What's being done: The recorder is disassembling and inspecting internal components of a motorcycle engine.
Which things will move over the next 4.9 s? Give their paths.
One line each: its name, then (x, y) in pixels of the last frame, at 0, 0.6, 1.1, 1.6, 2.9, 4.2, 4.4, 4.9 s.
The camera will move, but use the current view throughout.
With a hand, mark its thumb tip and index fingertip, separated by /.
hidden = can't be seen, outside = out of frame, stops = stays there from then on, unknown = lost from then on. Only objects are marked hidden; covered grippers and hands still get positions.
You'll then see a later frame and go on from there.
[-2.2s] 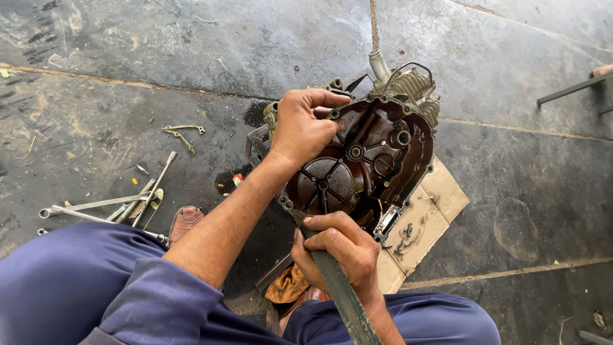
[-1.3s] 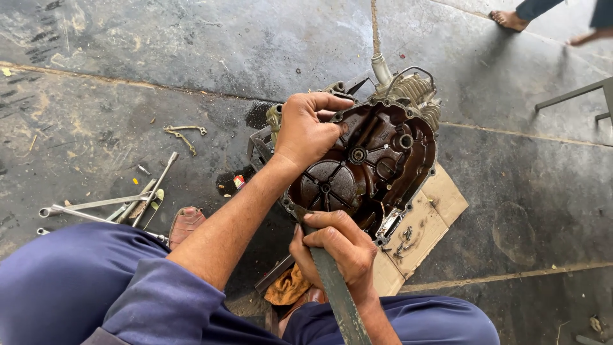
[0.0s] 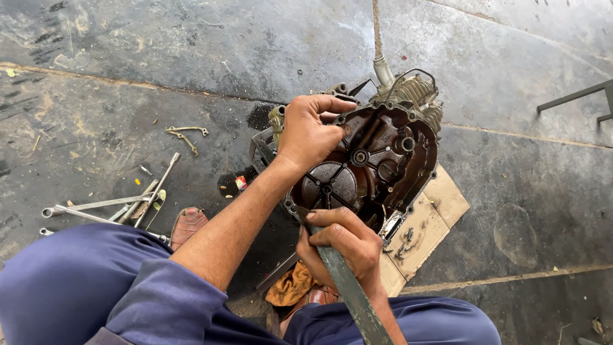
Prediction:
engine clutch cover with oily brown interior: (364, 172) (363, 172) (364, 172) (366, 168) (344, 184) (384, 143) (383, 145) (369, 147)
flat metal scraper blade: (347, 287) (348, 286) (348, 287) (354, 273) (447, 156) (510, 167) (506, 155) (458, 166)
left hand: (344, 128)/(355, 103) (343, 128)/(356, 104) (345, 127)/(356, 103) (344, 131)/(353, 107) (339, 137)/(361, 113) (382, 117)/(337, 76) (361, 123)/(351, 103) (347, 121)/(357, 87)
right hand: (302, 231)/(316, 240) (299, 228)/(313, 236) (296, 231)/(312, 238) (312, 221)/(327, 211) (408, 190)/(408, 184) (492, 156)/(473, 173) (493, 151)/(460, 160) (397, 168)/(410, 149)

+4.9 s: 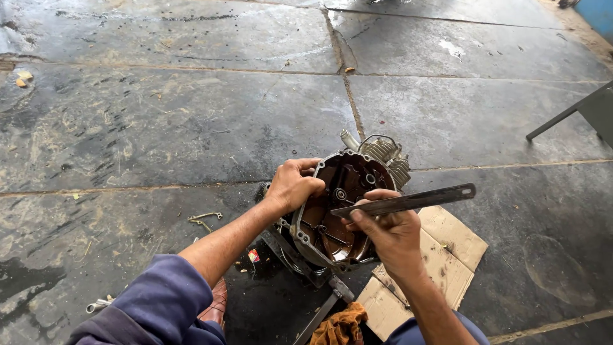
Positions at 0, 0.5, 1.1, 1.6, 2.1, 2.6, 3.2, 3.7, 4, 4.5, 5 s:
flat metal scraper blade: (404, 202) (361, 196) (353, 195) (348, 193) (348, 193) (345, 226) (365, 269) (365, 271) (364, 273) stops
right hand: (358, 214)/(364, 197) (321, 216)/(322, 206) (317, 217)/(319, 212) (315, 221)/(319, 213) (315, 215)/(316, 210) (323, 237)/(324, 231) (322, 264)/(328, 255) (325, 262)/(332, 260) (317, 256)/(327, 254) (318, 260)/(328, 258) (320, 263)/(329, 261)

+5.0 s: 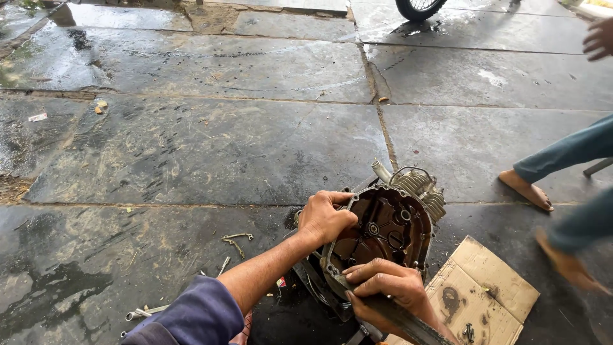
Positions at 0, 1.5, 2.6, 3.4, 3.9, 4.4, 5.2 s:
flat metal scraper blade: (397, 314) (390, 313) (414, 324) (412, 325) (411, 326) (408, 323) (418, 322)

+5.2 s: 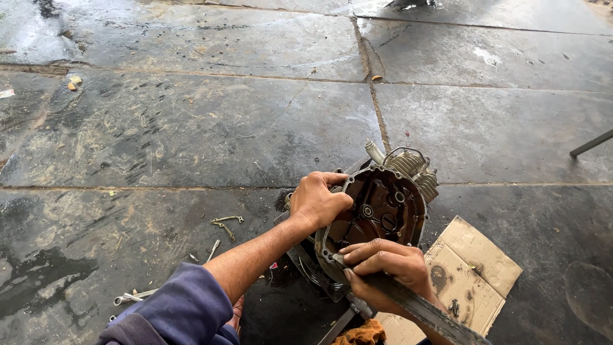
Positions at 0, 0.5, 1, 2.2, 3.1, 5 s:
engine clutch cover with oily brown interior: (374, 222) (373, 222) (373, 223) (370, 227) (372, 224) (394, 189)
flat metal scraper blade: (412, 303) (398, 302) (404, 302) (500, 275) hidden hidden
right hand: (346, 272)/(355, 271) (340, 270)/(348, 268) (341, 270)/(351, 269) (441, 227)/(418, 230) (421, 220)/(410, 242) (412, 216)/(400, 225)

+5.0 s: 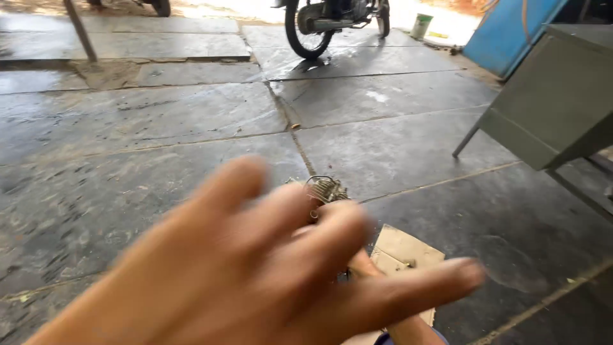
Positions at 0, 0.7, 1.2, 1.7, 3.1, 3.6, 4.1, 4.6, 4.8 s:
engine clutch cover with oily brown interior: (316, 209) (302, 251) (299, 242) (301, 246) (296, 243) stops
flat metal scraper blade: hidden (349, 275) (350, 270) hidden (388, 204) (384, 172) (377, 246) (382, 248) (376, 252)
right hand: (335, 228)/(329, 239) (336, 227)/(327, 248) (338, 225)/(328, 244) (337, 226)/(333, 244) (375, 211)/(377, 216) (370, 170)/(374, 165) (358, 242)/(334, 241) (370, 236)/(354, 240) (361, 243)/(347, 245)

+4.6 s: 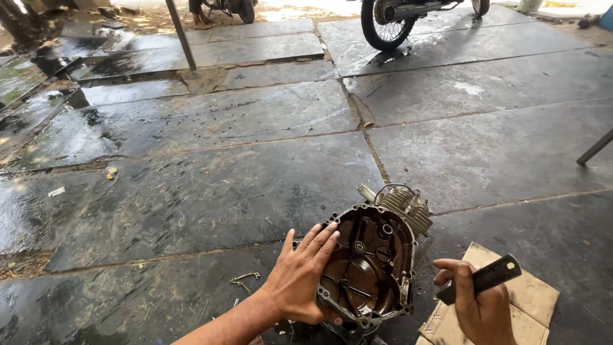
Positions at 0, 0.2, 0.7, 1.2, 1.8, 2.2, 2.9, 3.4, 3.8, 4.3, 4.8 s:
flat metal scraper blade: (479, 280) (469, 284) (445, 294) (480, 287) (473, 274) (481, 258) stops
right hand: (462, 264)/(440, 264) (450, 271)/(430, 269) (421, 276)/(414, 273) (451, 270)/(434, 268) (436, 264)/(431, 254) (450, 251)/(436, 253) (441, 256)/(437, 248) stops

